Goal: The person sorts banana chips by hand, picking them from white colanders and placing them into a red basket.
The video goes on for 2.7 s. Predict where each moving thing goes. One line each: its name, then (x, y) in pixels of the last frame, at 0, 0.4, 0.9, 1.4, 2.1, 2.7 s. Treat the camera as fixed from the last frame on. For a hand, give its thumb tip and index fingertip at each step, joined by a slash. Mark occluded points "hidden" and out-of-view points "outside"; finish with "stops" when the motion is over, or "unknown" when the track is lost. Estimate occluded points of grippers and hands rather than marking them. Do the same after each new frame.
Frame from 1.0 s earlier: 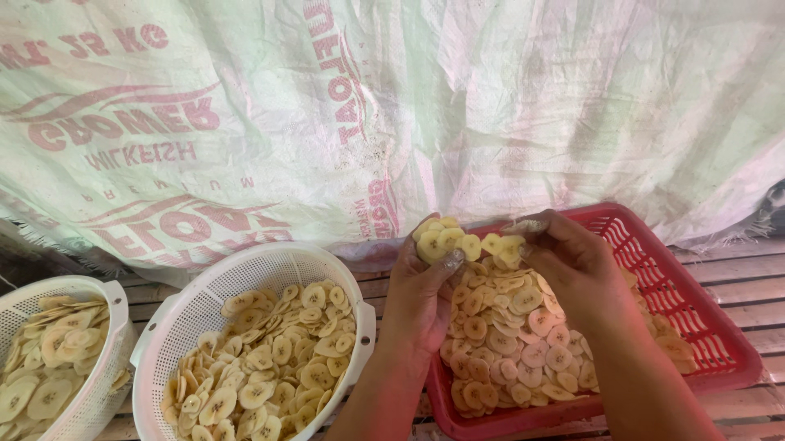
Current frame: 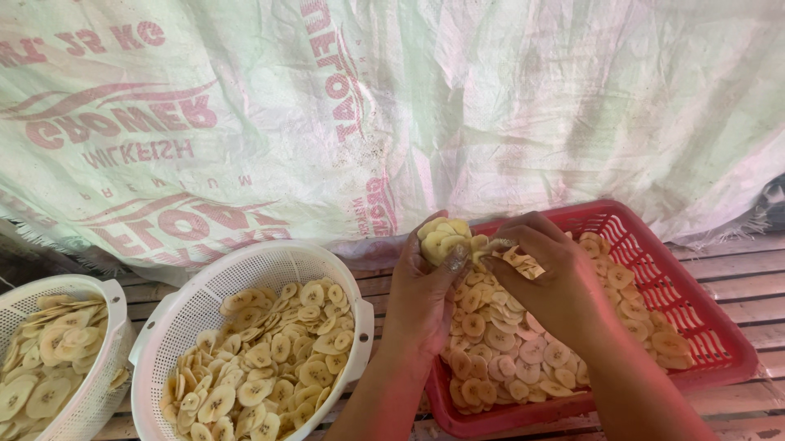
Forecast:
handful of banana slices: (444, 240) (434, 237) (446, 240) (446, 242) (457, 246) (475, 243)
left hand: (462, 248)/(446, 216) (451, 244)/(432, 214) (466, 250)/(449, 219) (471, 252)/(450, 219) (466, 246)/(472, 226) (463, 263)/(476, 221)
right hand: (489, 265)/(493, 238) (496, 273)/(503, 263) (494, 261)/(494, 250) (495, 261)/(495, 248) (485, 269)/(477, 237) (485, 262)/(487, 223)

